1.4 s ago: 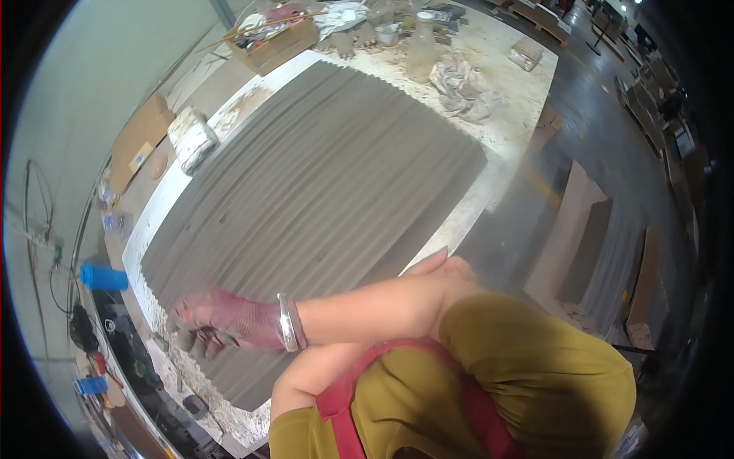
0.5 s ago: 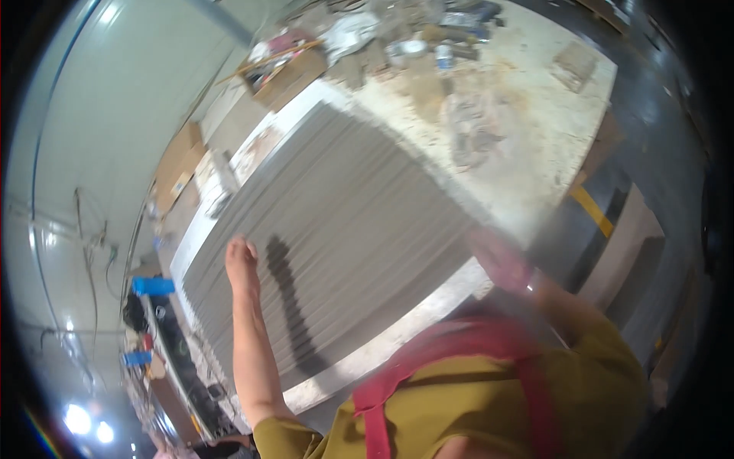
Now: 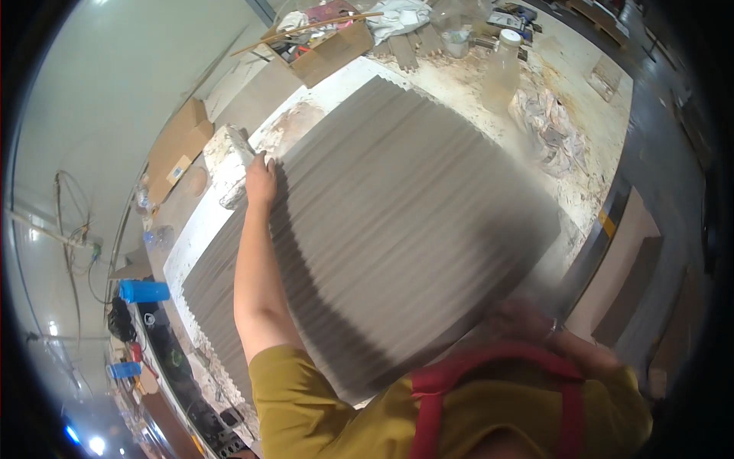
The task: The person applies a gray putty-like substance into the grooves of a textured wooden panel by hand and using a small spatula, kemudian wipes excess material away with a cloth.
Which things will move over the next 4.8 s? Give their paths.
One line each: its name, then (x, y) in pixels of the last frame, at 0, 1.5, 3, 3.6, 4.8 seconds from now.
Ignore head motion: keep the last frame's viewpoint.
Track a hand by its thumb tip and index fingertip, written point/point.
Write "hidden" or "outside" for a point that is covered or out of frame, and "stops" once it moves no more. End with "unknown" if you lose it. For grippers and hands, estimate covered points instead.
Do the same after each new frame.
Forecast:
stack of gray wooden slats: (384, 235) (362, 283) (375, 264) (398, 270) (398, 270)
stained white wiping cloth: (548, 132) (548, 132) (548, 132) (534, 121) (551, 208)
left hand: (271, 159)/(264, 152) (199, 380)/(206, 369) (199, 312)/(198, 311) (294, 309)/(289, 295) (458, 88)/(463, 90)
right hand: (493, 323)/(492, 319) (592, 194)/(583, 181) (546, 207)/(545, 196) (532, 129)/(543, 115) (599, 157)/(586, 149)

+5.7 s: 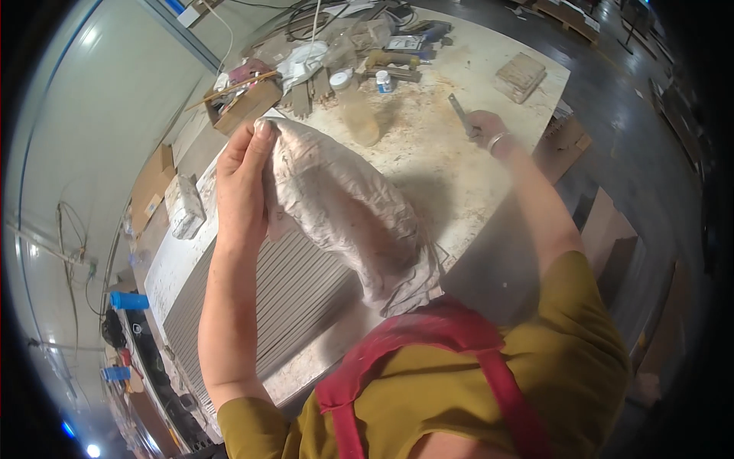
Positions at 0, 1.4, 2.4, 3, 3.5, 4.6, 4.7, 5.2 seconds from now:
stained white wiping cloth: (356, 218) (326, 254) stops
small white bottle with blue label: (383, 83) (389, 83) (335, 274) (236, 398) (239, 404) (200, 409) (193, 412) (191, 404)
white bottle cap: (382, 75) (388, 76) hidden hidden (237, 407) (187, 369) stops
left hand: (261, 125)/(277, 130) (247, 314)/(249, 308) (318, 307)/(311, 286) (238, 402)/(233, 387) (239, 406)/(233, 408) (183, 404)/(173, 393) (194, 408)/(177, 395) (190, 412)/(173, 403)
right hand: (467, 117)/(466, 120) (393, 87)/(399, 64) (334, 293)/(322, 278) (248, 399)/(240, 383) (253, 410)/(241, 398) (209, 415)/(203, 397) (202, 419)/(195, 402) (197, 410)/(192, 397)

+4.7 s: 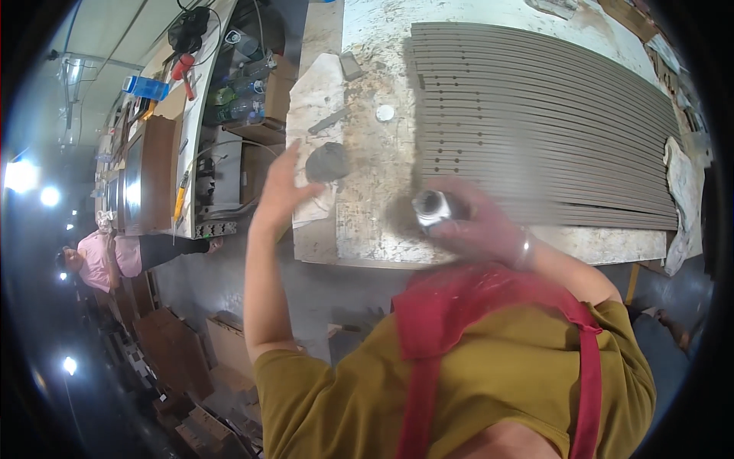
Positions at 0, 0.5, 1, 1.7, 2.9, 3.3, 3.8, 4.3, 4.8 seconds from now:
small white bottle with blue label: (434, 210) (368, 178) (330, 186) (324, 187) (334, 182) stops
gray putty cup: (327, 163) (307, 171) (290, 188) (288, 185) (300, 175) (304, 171) stops
left hand: (318, 185)/(297, 142) (313, 189)/(291, 154) (272, 211)/(268, 170) (273, 211)/(276, 166) (290, 207)/(301, 156) (290, 203)/(306, 152) (295, 202)/(305, 152) (295, 199)/(288, 147) (295, 196)/(289, 150)
right hand: (434, 233)/(427, 186) (368, 197)/(363, 165) (331, 204)/(324, 171) (327, 206)/(320, 170) (337, 198)/(328, 166) stops

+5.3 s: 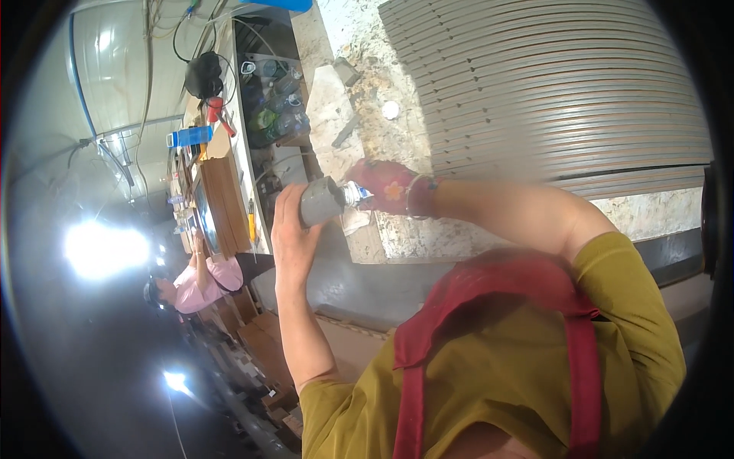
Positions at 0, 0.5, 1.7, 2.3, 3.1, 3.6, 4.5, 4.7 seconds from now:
left hand: (321, 220)/(303, 185) (305, 224)/(298, 186) (297, 223)/(293, 190) (300, 220)/(300, 182) (304, 215)/(302, 172) (314, 215)/(300, 179) (298, 220)/(298, 185) (300, 219)/(299, 184)

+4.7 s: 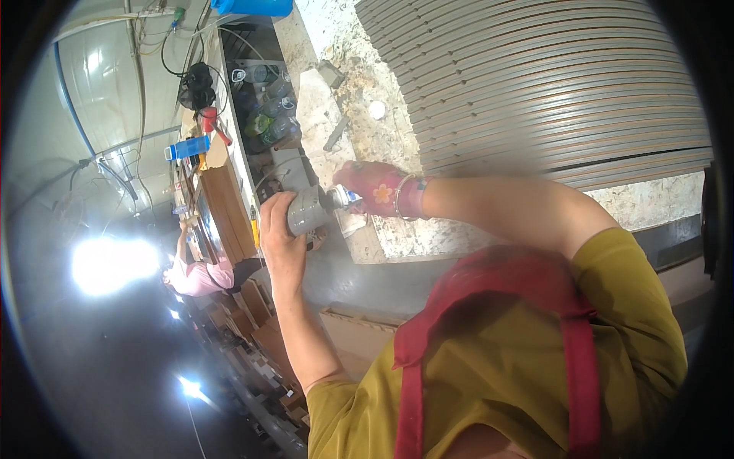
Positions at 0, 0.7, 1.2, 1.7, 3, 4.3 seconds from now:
small white bottle with blue label: (345, 196) (345, 196) (344, 196) (346, 195) (350, 199) (365, 185)
gray putty cup: (309, 210) (307, 211) (306, 212) (304, 212) (308, 215) (374, 226)
left hand: (295, 227)/(290, 194) (296, 224)/(288, 197) (294, 226)/(288, 198) (294, 229)/(284, 196) (315, 230)/(289, 206) (387, 235)/(358, 227)
right hand: (354, 206)/(343, 186) (354, 205)/(342, 183) (354, 206)/(342, 184) (352, 207)/(340, 184) (357, 210)/(338, 185) (366, 169)/(346, 145)

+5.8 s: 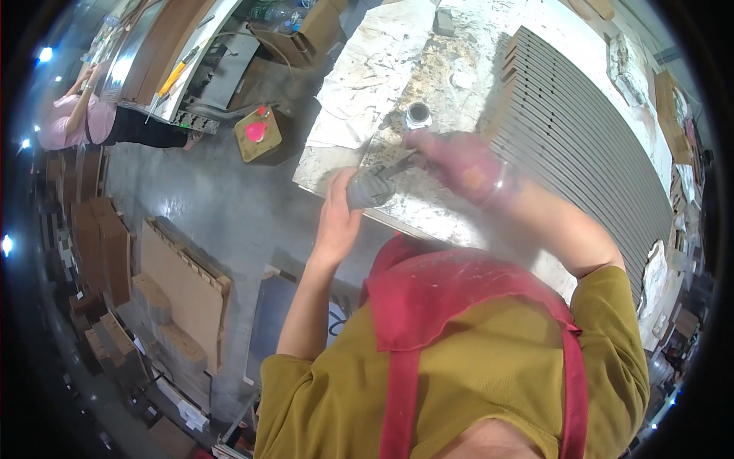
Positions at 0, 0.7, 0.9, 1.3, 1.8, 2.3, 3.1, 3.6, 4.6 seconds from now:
narrow putty-coated spatula: (400, 164) (399, 163) (398, 161) (404, 168) (411, 163) (405, 167) (411, 175) (398, 184) (399, 164)
left hand: (358, 205)/(351, 168) (357, 202)/(345, 167) (358, 201)/(346, 166) (360, 199)/(355, 165) (359, 200)/(351, 166) (360, 199)/(352, 165) (361, 198)/(354, 165) (376, 211)/(356, 169) (375, 201)/(355, 170)
right hand: (427, 165)/(415, 149) (434, 165)/(424, 154) (433, 165)/(423, 155) (427, 175)/(421, 163) (426, 166)/(418, 158) (421, 170)/(413, 159) (416, 186)/(411, 170) (415, 193)/(406, 184) (425, 167)/(420, 159)

